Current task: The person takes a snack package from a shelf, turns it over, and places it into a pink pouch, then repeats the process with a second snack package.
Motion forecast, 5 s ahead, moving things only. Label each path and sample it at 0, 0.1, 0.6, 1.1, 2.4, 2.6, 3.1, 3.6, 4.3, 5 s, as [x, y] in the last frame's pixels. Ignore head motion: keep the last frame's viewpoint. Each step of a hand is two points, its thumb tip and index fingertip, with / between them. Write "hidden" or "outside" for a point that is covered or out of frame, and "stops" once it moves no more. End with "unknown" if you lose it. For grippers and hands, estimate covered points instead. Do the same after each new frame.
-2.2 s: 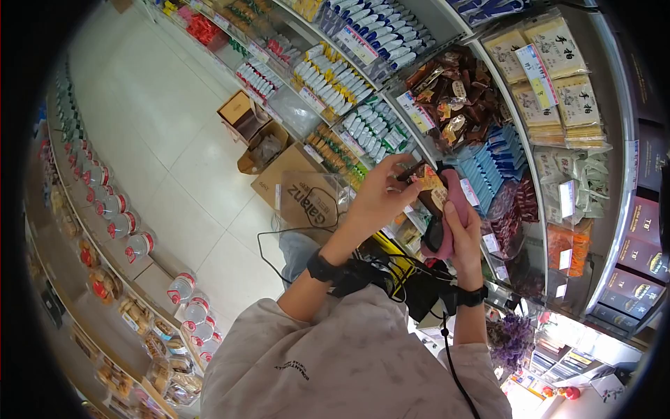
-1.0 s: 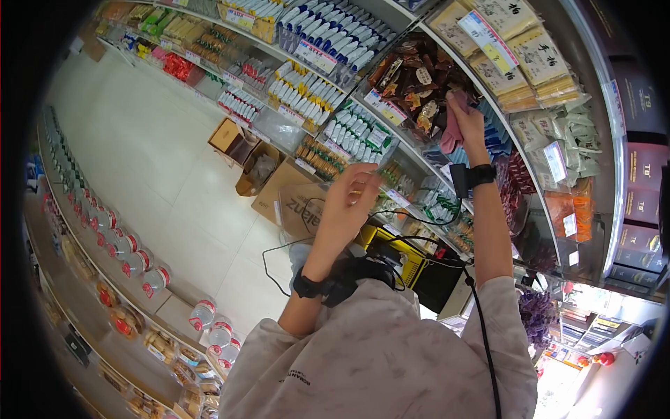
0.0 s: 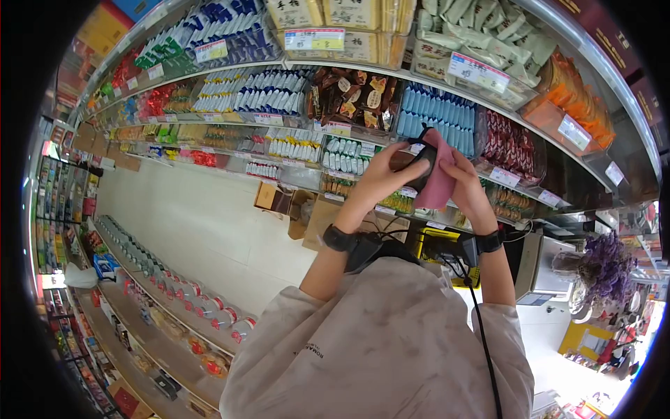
pink and gray cloth: [431, 170] [438, 171] [440, 175] [441, 182] [512, 201] [509, 213] [536, 203] [540, 175] [550, 176] [538, 207]
left hand: [419, 160]/[413, 145] [432, 171]/[427, 156] [446, 160]/[443, 150] [433, 162]/[436, 152] [495, 178]/[505, 198] [507, 195]/[500, 195] [509, 208]/[507, 203] [505, 192]/[501, 191] [486, 190]/[485, 188] [501, 200]/[495, 182]
right hand: [444, 159]/[435, 148] [456, 158]/[445, 147] [460, 171]/[465, 156] [502, 176]/[501, 165] [513, 227]/[514, 216] [510, 244]/[513, 232] [541, 208]/[538, 201] [538, 165]/[545, 168] [548, 173]/[555, 174] [539, 196]/[538, 189]

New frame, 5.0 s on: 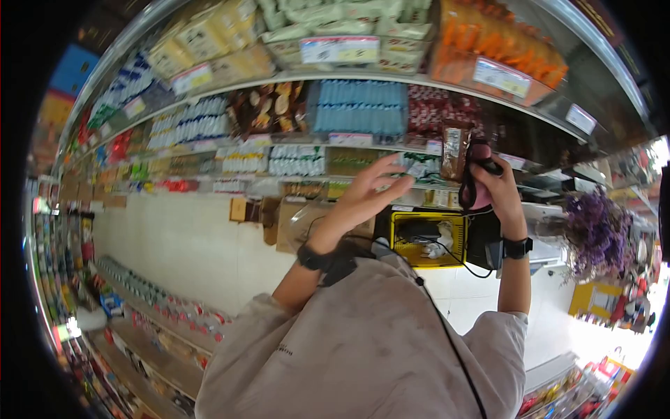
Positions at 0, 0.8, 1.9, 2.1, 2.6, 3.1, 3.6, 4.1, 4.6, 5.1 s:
pink and gray cloth: [477, 178] [366, 170] [305, 129] [330, 152] [325, 143] [348, 123] [281, 169] [286, 191] [332, 187] [338, 188]
brown snack package: [454, 152] [338, 160] [310, 160] [308, 156] [300, 147] [278, 150] [285, 199] [281, 214] [192, 204] [228, 150]
left hand: [406, 182]/[403, 162] [328, 165]/[312, 140] [295, 157]/[289, 133] [282, 155]/[285, 137] [270, 146]/[270, 129] [266, 155]/[261, 136] [266, 191]/[248, 161] [261, 206]/[247, 177] [187, 215]/[188, 207] [228, 165]/[221, 157]
right hand: [474, 165]/[475, 156] [367, 153]/[358, 163] [309, 136]/[309, 128] [320, 133]/[314, 139] [315, 153]/[319, 148] [348, 122]/[350, 113] [271, 173]/[277, 159] [277, 186]/[279, 182] [329, 174]/[328, 168] [335, 174]/[339, 169]

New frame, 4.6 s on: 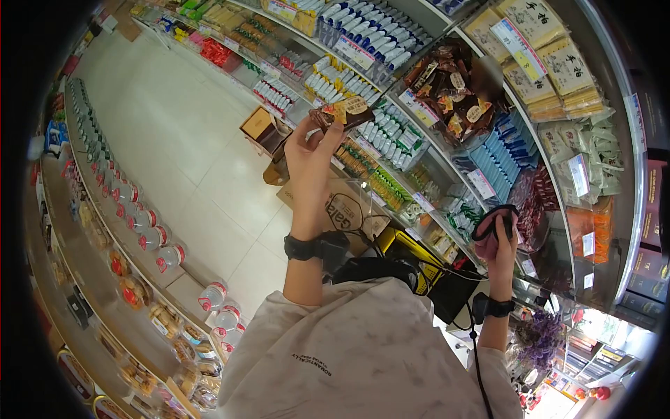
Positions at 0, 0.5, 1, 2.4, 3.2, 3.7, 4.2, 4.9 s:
pink and gray cloth: [491, 230] [493, 234] [508, 241] [548, 257] [534, 242] [556, 264] [544, 261] [546, 240]
brown snack package: [344, 113] [437, 111] [468, 125] [479, 135] stops
brown snack package: hidden hidden hidden hidden hidden hidden [544, 246] [546, 228]
left hand: [338, 124]/[333, 111] [433, 126]/[429, 109] [467, 125]/[476, 111] [487, 140]/[509, 124] [500, 168]/[504, 142] [525, 191]/[523, 176] [551, 247]/[548, 236] [553, 237]/[550, 213]
right hand: [499, 221]/[498, 215] [504, 226]/[501, 220] [517, 236]/[514, 230] [553, 250]/[551, 250] [530, 241]/[532, 237] [556, 260]/[558, 256] [548, 260]/[544, 247] [545, 241]/[545, 224]

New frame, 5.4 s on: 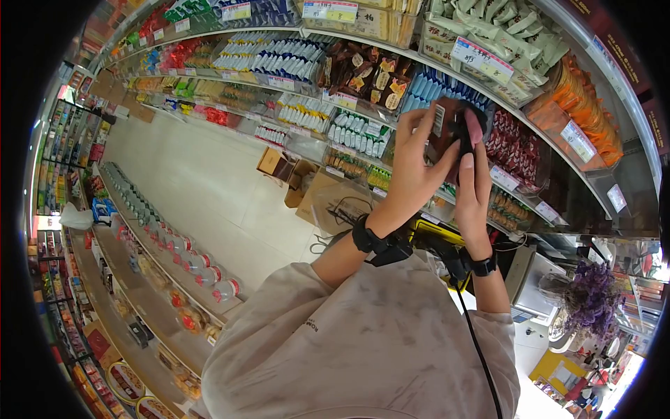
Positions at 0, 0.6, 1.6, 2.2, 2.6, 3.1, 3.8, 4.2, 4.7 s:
pink and gray cloth: [470, 131] [450, 124] [355, 176] [340, 193] [358, 201] [363, 204] [356, 207] [400, 222] [411, 217]
brown snack package: [444, 128] [430, 157] [323, 192] [319, 202] [343, 198] [353, 196] [347, 192] stops
left hand: [452, 144]/[440, 106] [430, 160]/[425, 141] [323, 186]/[315, 163] [280, 221]/[273, 213] [266, 238]/[266, 233] [279, 245]/[279, 243] [289, 227]/[289, 233] [320, 257]/[315, 257] [288, 240]/[290, 236]
right hand: [467, 153]/[469, 127] [447, 132]/[445, 118] [344, 177]/[352, 157] [329, 190]/[334, 191] [347, 192]/[353, 196] [356, 193]/[367, 197] [351, 205]/[356, 201] [399, 214]/[404, 213] [409, 210]/[415, 204]

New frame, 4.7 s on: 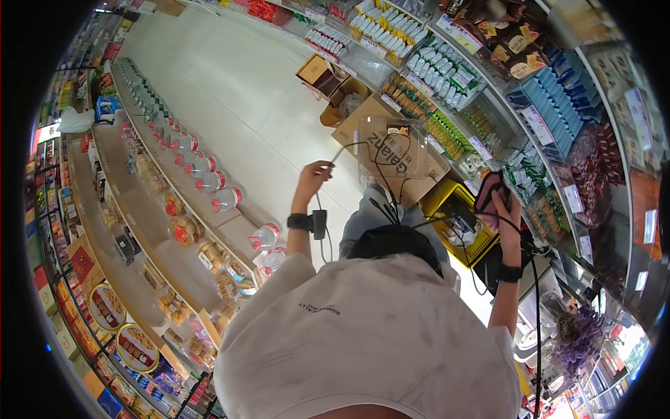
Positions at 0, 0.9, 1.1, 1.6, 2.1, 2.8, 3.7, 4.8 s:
pink and gray cloth: [491, 200] [549, 202] [593, 240] [592, 225] [590, 219] [602, 251] [621, 188] [607, 198]
brown snack package: hidden hidden hidden hidden hidden [614, 255] [615, 224] [628, 201]
left hand: [330, 170]/[333, 166] [284, 193]/[285, 190] [323, 143]/[322, 137] [488, 142]/[482, 124] [568, 178]/[562, 158] [580, 221]/[579, 200] [591, 218]/[602, 181] [612, 203]/[621, 164]
right hand: [495, 193]/[498, 187] [554, 200]/[553, 196] [596, 238]/[595, 236] [598, 218]/[597, 220] [587, 220]/[591, 219] [605, 251]/[612, 236] [625, 195]/[614, 174] [622, 201]/[596, 184]

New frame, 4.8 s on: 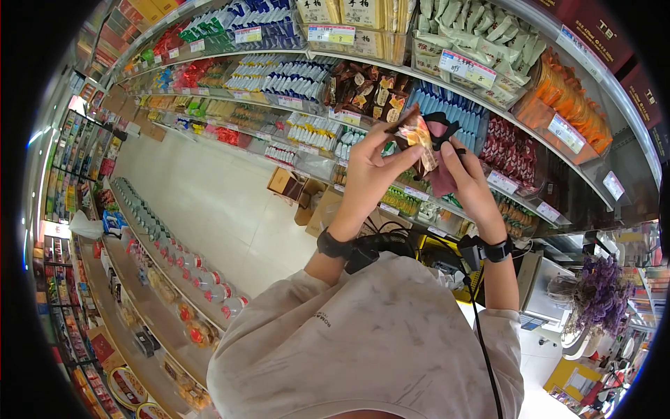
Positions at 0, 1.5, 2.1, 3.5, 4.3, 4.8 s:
pink and gray cloth: [441, 152] [362, 158] [362, 208] [529, 194] [550, 184] [551, 184]
brown snack package: [416, 138] [339, 163] [353, 214] [371, 218] stops
left hand: [419, 152]/[413, 122] [317, 173]/[308, 152] [246, 225]/[248, 219] [334, 176]/[335, 165] [407, 182]/[403, 173] [406, 185]/[404, 174]
right hand: [448, 142]/[431, 151] [351, 180]/[354, 154] [355, 213]/[357, 211] [522, 206]/[524, 194] [552, 187]/[558, 186] [552, 189]/[557, 186]

